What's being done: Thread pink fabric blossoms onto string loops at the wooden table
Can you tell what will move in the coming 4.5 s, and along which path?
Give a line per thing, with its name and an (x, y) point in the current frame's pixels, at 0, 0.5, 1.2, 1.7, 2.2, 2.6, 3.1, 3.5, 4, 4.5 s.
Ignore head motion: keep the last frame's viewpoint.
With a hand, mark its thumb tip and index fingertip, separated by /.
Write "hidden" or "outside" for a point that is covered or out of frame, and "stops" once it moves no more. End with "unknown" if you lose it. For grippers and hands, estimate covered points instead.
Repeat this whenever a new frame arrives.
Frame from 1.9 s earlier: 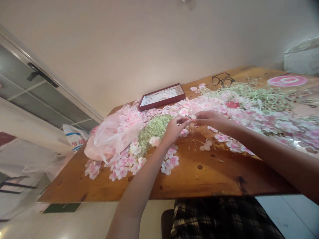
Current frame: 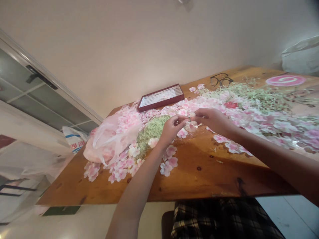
stem loop with pink blossoms: (190, 125) (192, 128) (209, 152) stops
stem loop with pink blossoms: hidden hidden (193, 121) (188, 122) (191, 122) (189, 124) (187, 124) (187, 122) (194, 121) (192, 122)
left hand: (188, 120)/(188, 121) (191, 123)/(189, 125) (188, 121)/(192, 125) (191, 124)/(189, 121) (184, 123)/(182, 118) (188, 124)/(187, 119) (185, 122)/(182, 125) (184, 119)/(186, 120) (180, 117)/(175, 120) (183, 118)/(182, 119)
right hand: (194, 118)/(197, 122) (194, 117)/(197, 122) (195, 119)/(200, 121) (192, 121)/(195, 126) (195, 115)/(199, 120) (190, 121)/(197, 127) (189, 125)/(191, 127) (189, 122)/(194, 127) (195, 119)/(199, 123) (194, 117)/(199, 121)

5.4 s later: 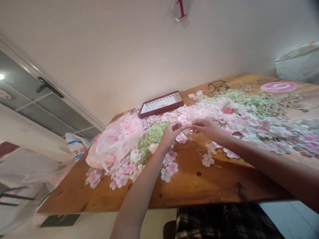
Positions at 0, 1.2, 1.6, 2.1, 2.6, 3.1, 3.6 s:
right hand: (189, 126)/(193, 132) (191, 132)/(191, 134) (189, 127)/(188, 128) (190, 126)/(189, 127) (190, 126)/(191, 129) (189, 125)/(186, 125) (190, 127)/(197, 132)

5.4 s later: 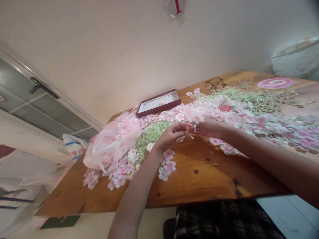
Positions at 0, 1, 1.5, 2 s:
stem loop with pink blossoms: (192, 132) (187, 131) (183, 129) (183, 130)
stem loop with pink blossoms: (194, 127) (189, 128) (189, 125) (188, 123)
left hand: (188, 133)/(191, 128) (184, 125)/(185, 126) (178, 120)/(184, 121) (185, 125)/(189, 126)

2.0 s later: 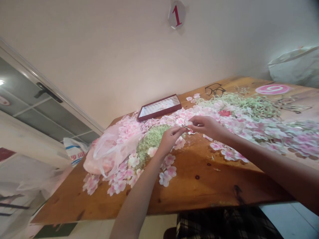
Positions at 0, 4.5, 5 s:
stem loop with pink blossoms: (183, 135) (269, 86) hidden
right hand: (190, 127)/(190, 127) (274, 82)/(273, 84) (197, 145)/(196, 146)

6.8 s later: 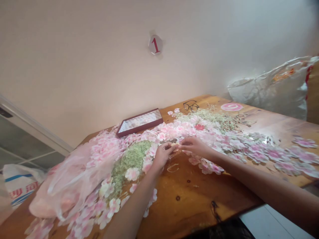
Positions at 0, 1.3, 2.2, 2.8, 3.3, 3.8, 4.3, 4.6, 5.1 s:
stem loop with pink blossoms: (177, 147) (178, 145) (177, 143) (180, 145) (182, 146) (179, 143) (177, 144) (178, 145) (168, 148)
left hand: (178, 146)/(175, 151) (174, 141)/(178, 139) (172, 142)/(172, 143) (177, 147)/(175, 140) (181, 147)/(181, 147) (177, 145)/(175, 141) (177, 146)/(177, 145) (175, 145)/(173, 145) (160, 138)/(159, 139)
right hand: (178, 148)/(182, 150) (182, 144)/(181, 144) (182, 144)/(184, 140) (183, 140)/(184, 143) (183, 145)/(184, 147) (180, 144)/(182, 148) (180, 145)/(183, 149) (182, 143)/(183, 146) (173, 151)/(170, 152)

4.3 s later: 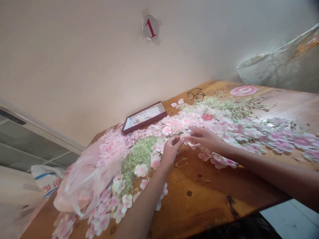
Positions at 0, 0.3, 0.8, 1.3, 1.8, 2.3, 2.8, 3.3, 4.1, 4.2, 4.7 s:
thin green stem loop: (181, 163) (181, 163) (181, 163) (181, 163) (181, 163) (181, 163) (181, 163) (181, 163) (181, 163) (181, 163) (175, 137)
stem loop with pink blossoms: (184, 137) (185, 138) (174, 142) (170, 140) (174, 138) (175, 136) (176, 136) (176, 137) (179, 134) (180, 133) (177, 133)
left hand: (184, 140)/(184, 139) (181, 139)/(180, 139) (165, 133)/(164, 134) (165, 134)/(165, 136) (173, 136)/(171, 137) (175, 136)/(175, 137) (173, 135)/(175, 136) (174, 137)/(175, 136) (181, 150)/(180, 146) (185, 161)/(185, 156) (173, 138)/(175, 138)
right hand: (188, 138)/(190, 142) (189, 136)/(191, 139) (180, 145)/(177, 146) (175, 140)/(174, 141) (177, 136)/(177, 135) (179, 137)/(179, 138) (179, 136)/(180, 137) (178, 135)/(180, 139) (178, 134)/(184, 137) (179, 133)/(185, 136) (175, 136)/(179, 138)

